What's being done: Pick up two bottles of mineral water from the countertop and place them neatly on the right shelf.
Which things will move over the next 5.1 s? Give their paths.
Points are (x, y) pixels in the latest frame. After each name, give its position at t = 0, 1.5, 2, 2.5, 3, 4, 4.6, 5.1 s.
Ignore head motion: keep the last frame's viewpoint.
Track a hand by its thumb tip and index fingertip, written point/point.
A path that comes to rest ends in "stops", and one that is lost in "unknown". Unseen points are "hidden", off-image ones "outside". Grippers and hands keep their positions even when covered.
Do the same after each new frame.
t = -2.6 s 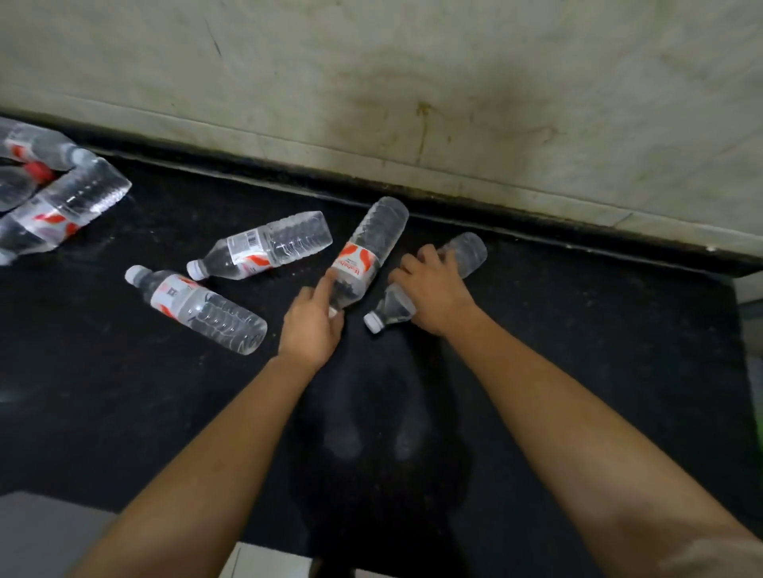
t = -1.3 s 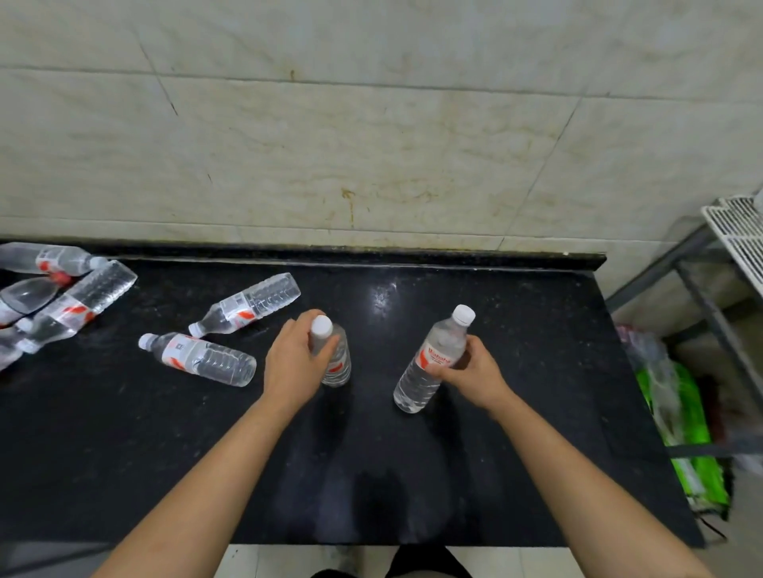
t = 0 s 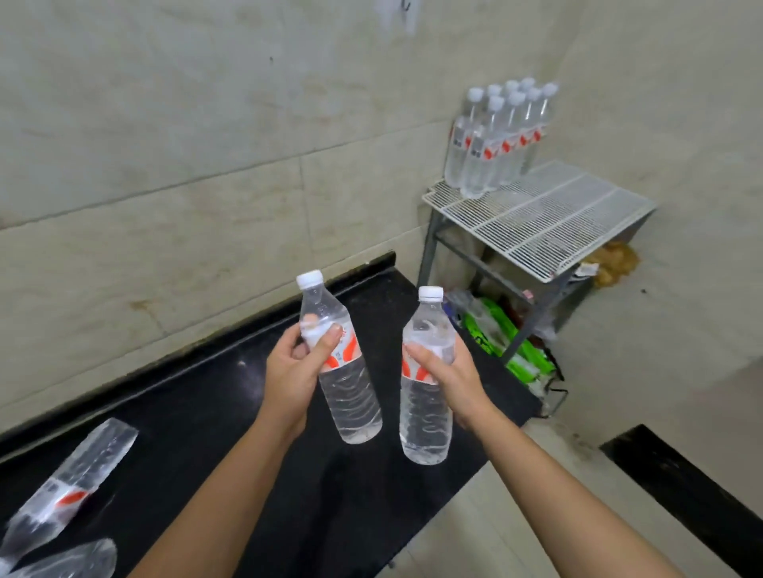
white-capped water bottle: (340, 361) (536, 161) (504, 162) (483, 174) (477, 172) (483, 155) stops
white-capped water bottle: (427, 377) (629, 140) (556, 139) (522, 158) (513, 157) (502, 160) stops
left hand: (338, 336)/(329, 323) (565, 146)/(538, 136) (530, 148)/(502, 141) (511, 194)/(494, 188) (505, 196)/(489, 187) (543, 333)/(490, 342) outside outside
right hand: (408, 348)/(418, 331) (627, 117)/(611, 123) (536, 137)/(539, 122) (523, 193)/(512, 184) (512, 189)/(508, 183) (521, 285)/(492, 241) (342, 535)/(284, 479) (145, 515)/(113, 470)

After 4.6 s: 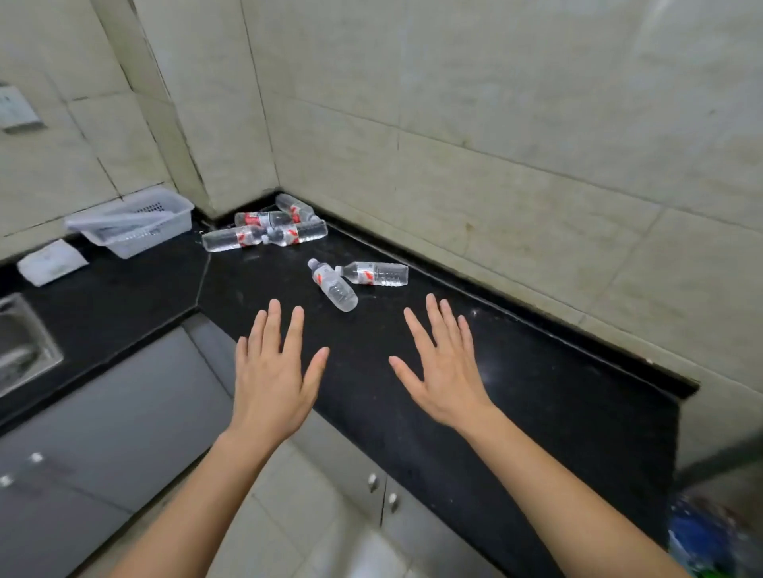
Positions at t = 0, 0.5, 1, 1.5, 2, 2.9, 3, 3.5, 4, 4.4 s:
white-capped water bottle: (333, 285) (333, 285) (331, 280) (318, 292) (331, 293) (357, 316) (379, 312) (506, 413) outside outside
white-capped water bottle: (374, 274) (374, 274) (374, 274) (376, 277) (390, 320) (405, 348) (414, 354) (540, 497) outside outside
left hand: (321, 347)/(294, 312) (326, 292)/(309, 276) (339, 271)/(330, 283) (325, 282)/(315, 284) (352, 292)/(326, 279) (374, 311)/(370, 307) (395, 305)/(394, 303) (543, 404)/(569, 407) outside outside
right hand: (396, 355)/(411, 307) (373, 291)/(387, 267) (380, 279)/(396, 261) (356, 282)/(361, 259) (366, 305)/(389, 292) (409, 318)/(423, 309) (422, 323)/(433, 313) (566, 462)/(595, 467) outside outside

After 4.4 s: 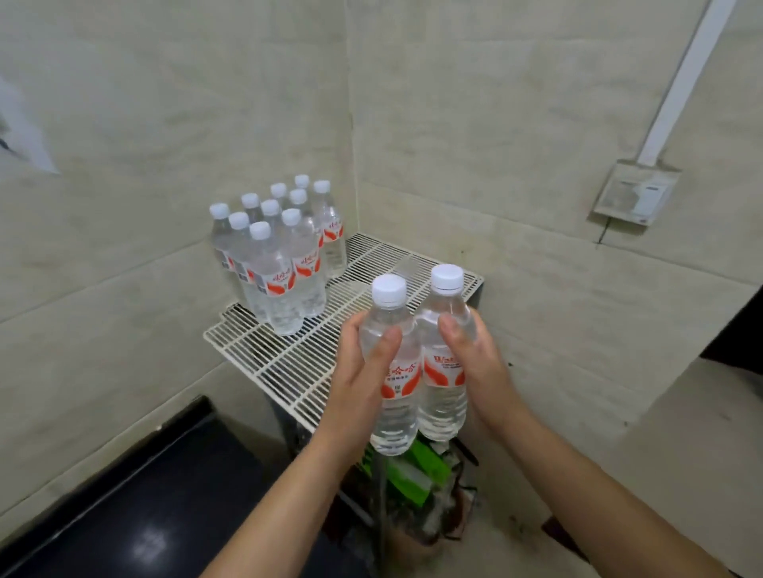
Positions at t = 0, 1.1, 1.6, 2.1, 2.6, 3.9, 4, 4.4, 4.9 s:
white-capped water bottle: (392, 366) (364, 268) (335, 255) (319, 262) (309, 261) stops
white-capped water bottle: (444, 354) (389, 245) (362, 238) (347, 240) stops
left hand: (397, 330)/(389, 310) (374, 215)/(357, 202) (348, 205)/(334, 195) (327, 212)/(309, 202) (280, 241)/(234, 221) unknown
right hand: (437, 311)/(431, 301) (376, 197)/(366, 191) (346, 183)/(353, 202) (326, 196)/(342, 201) (324, 215)/(317, 187) unknown

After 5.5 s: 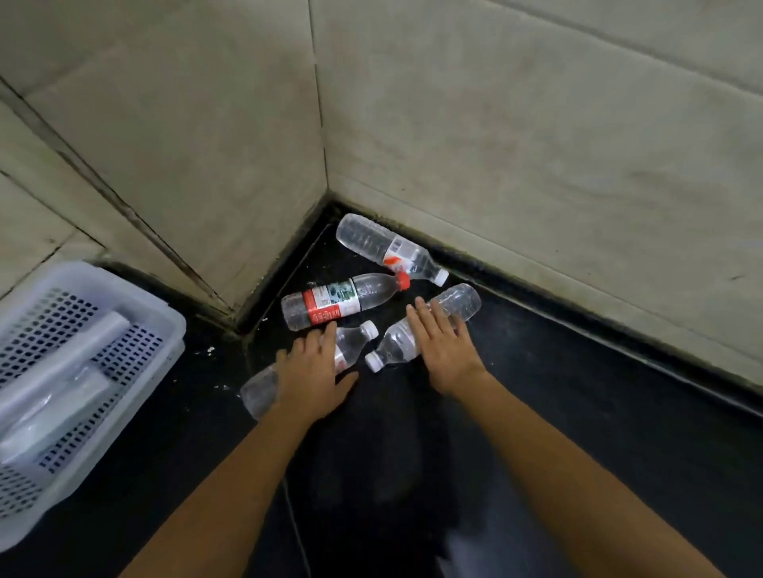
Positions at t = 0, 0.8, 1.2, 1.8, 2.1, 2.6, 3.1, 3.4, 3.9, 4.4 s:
white-capped water bottle: (308, 371) (358, 469) (498, 497) outside hidden hidden hidden hidden hidden hidden
white-capped water bottle: (423, 327) (480, 455) (646, 523) outside hidden hidden hidden hidden hidden hidden
left hand: (356, 372)/(328, 320) (387, 481)/(368, 417) (535, 492)/(510, 439) outside unknown
right hand: (433, 356)/(413, 300) (461, 477)/(476, 427) (624, 531)/(629, 489) unknown

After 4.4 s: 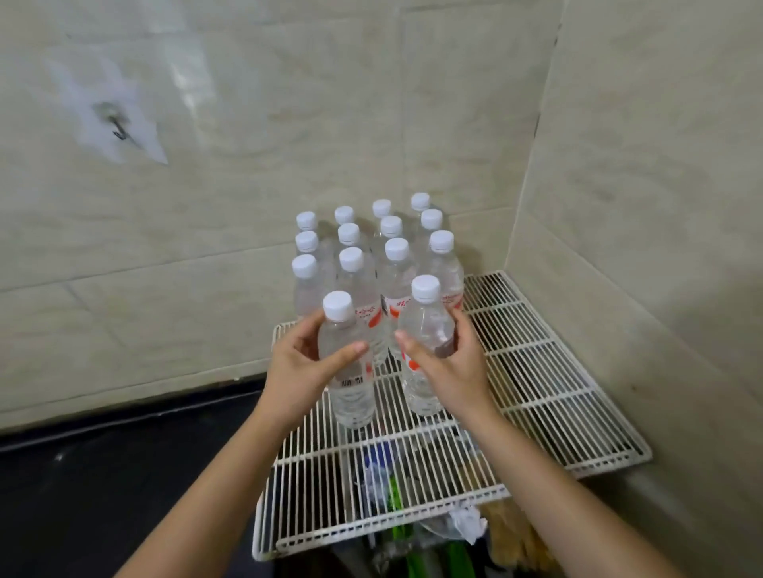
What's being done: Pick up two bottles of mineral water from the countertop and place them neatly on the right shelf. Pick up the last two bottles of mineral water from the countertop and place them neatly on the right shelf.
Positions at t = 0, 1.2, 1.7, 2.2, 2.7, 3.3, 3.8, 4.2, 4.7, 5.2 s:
white-capped water bottle: (347, 360) (329, 363) (328, 349) (317, 351) (322, 346) (317, 348) (317, 348) hidden hidden hidden
white-capped water bottle: (426, 346) (410, 357) (374, 349) (362, 345) (371, 342) (363, 340) (363, 340) hidden hidden hidden
left hand: (362, 351)/(350, 312) (333, 311)/(319, 280) (328, 309)/(317, 275) (315, 307)/(304, 275) (340, 387)/(323, 350) (260, 348)/(225, 305) outside unknown
right hand: (396, 336)/(428, 301) (382, 295)/(405, 287) (344, 295)/(374, 285) (337, 301)/(363, 287) (367, 402)/(374, 364) (369, 318)/(384, 269) outside outside outside outside

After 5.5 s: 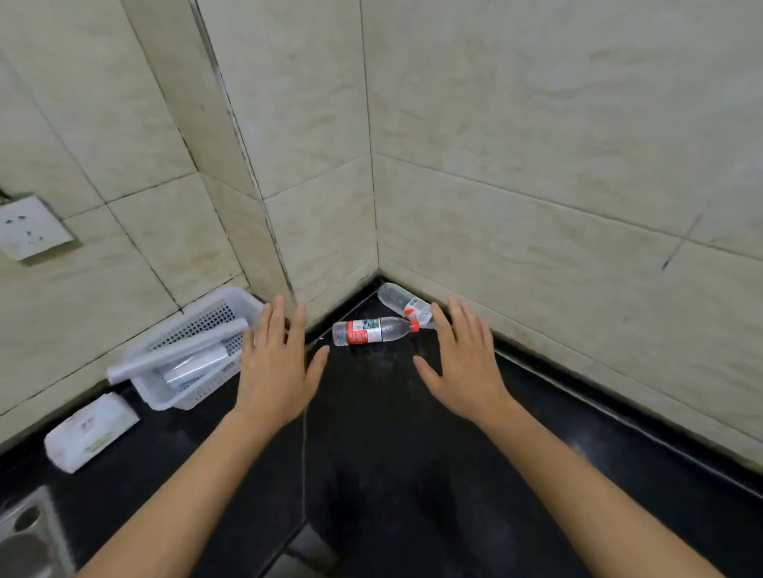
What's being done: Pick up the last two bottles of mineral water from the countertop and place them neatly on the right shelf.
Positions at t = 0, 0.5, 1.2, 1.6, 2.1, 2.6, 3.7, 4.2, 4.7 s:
red-capped water bottle: (373, 330) (373, 330) (370, 346) (373, 403) (409, 406) (411, 425) outside hidden hidden
white-capped water bottle: (408, 305) (408, 305) (418, 326) (445, 411) (513, 446) (521, 465) outside hidden hidden
left hand: (323, 346)/(297, 307) (364, 321)/(360, 304) (373, 364)/(376, 340) (381, 423)/(381, 393) (419, 428)/(399, 398) (416, 450)/(413, 409) outside unknown
right hand: (418, 355)/(437, 304) (424, 348)/(448, 324) (432, 362)/(446, 360) (452, 465)/(466, 468) (544, 446)/(541, 452) (520, 460)/(557, 442) outside unknown

